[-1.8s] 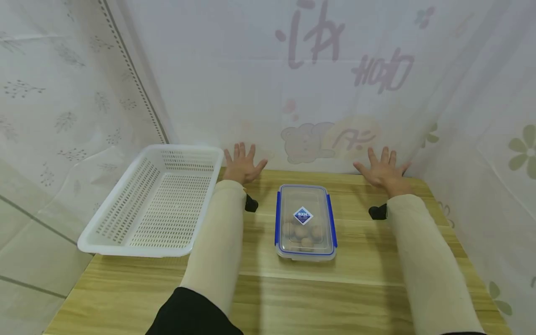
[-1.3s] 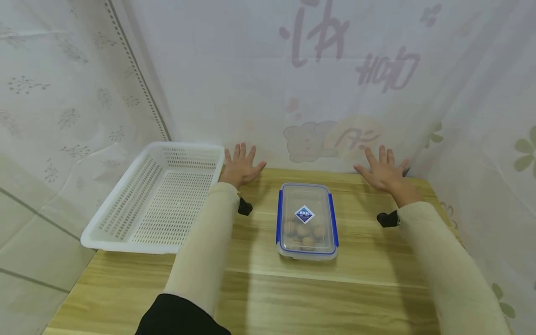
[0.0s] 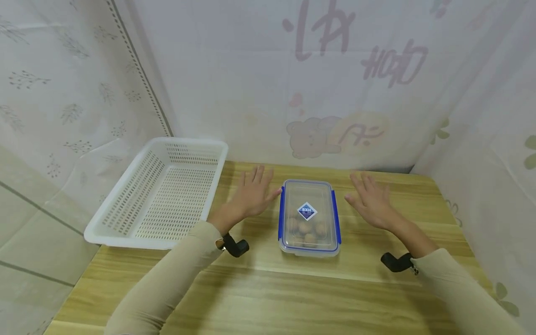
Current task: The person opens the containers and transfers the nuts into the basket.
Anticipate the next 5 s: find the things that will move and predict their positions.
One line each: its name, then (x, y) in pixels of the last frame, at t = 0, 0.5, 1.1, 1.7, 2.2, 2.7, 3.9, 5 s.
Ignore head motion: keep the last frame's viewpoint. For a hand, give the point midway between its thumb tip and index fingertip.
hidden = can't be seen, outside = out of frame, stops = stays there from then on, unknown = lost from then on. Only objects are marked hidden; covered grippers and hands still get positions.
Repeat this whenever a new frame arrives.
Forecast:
left hand: (270, 179) (274, 190) (276, 193) (276, 193) (275, 193) (275, 192) (271, 201) (277, 210)
right hand: (344, 184) (338, 196) (330, 206) (332, 210) (332, 211) (335, 209) (321, 209) (325, 216)

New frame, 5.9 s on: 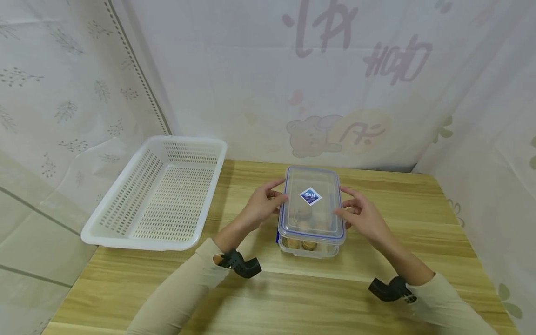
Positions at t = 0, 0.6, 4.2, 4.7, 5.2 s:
clear lid with blue trim: (312, 201) (328, 171) (389, 233) stops
left hand: (279, 188) (283, 169) unknown
right hand: (332, 199) (342, 187) (410, 225) (412, 213) (390, 206)

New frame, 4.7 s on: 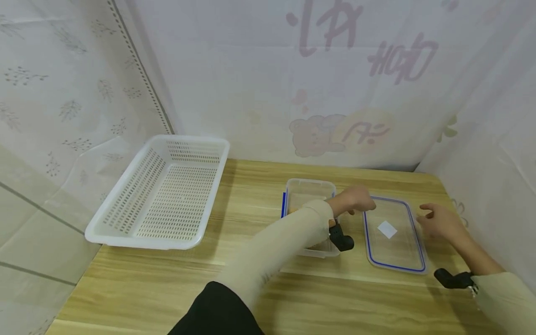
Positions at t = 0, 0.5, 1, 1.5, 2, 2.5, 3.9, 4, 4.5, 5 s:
walnut: (308, 212) (308, 212) (308, 212) (308, 212) (308, 212) (308, 212) (297, 161) (291, 157) (250, 133) (216, 142)
left hand: (363, 208) (349, 183) (320, 191) (311, 205) (309, 211) (305, 214) (293, 162) (287, 156) (245, 132) (210, 141)
right hand: (416, 213) (394, 206) (363, 207) (339, 216) (332, 221) stops

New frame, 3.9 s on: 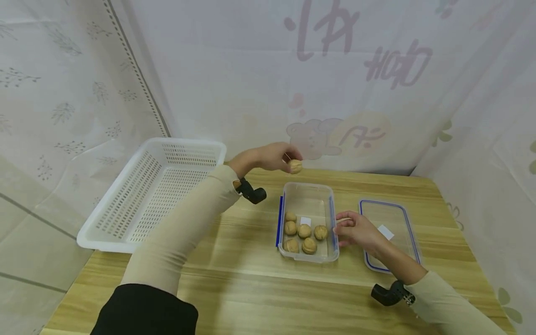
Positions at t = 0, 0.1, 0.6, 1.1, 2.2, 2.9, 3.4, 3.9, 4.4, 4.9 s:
walnut: (295, 166) (289, 161) (248, 137) (213, 145) (209, 170) (210, 172) stops
left hand: (290, 166) (285, 160) (242, 136) (206, 144) (203, 171) (203, 172) (197, 155) (215, 150) (259, 166) (299, 189)

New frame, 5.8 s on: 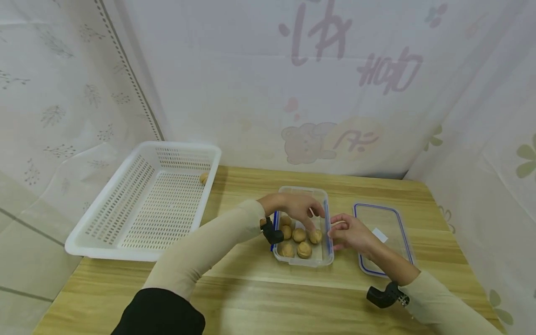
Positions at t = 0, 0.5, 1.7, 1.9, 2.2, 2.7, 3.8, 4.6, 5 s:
walnut: (315, 236) (316, 236) (317, 228) (318, 221) (315, 210) (305, 189) (237, 145) (190, 158) (187, 167)
left hand: (315, 226) (315, 235) (313, 231) (312, 225) (310, 213) (299, 191) (229, 146) (182, 158) (180, 167)

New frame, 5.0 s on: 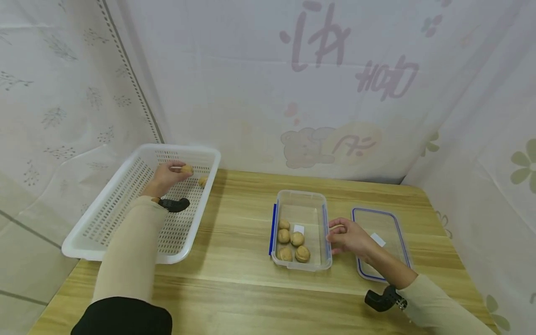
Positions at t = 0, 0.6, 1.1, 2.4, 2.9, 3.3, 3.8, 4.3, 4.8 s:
left hand: (179, 170) (185, 177) (187, 177) (183, 149) (207, 149) (231, 156) (260, 171) (291, 197) (301, 219)

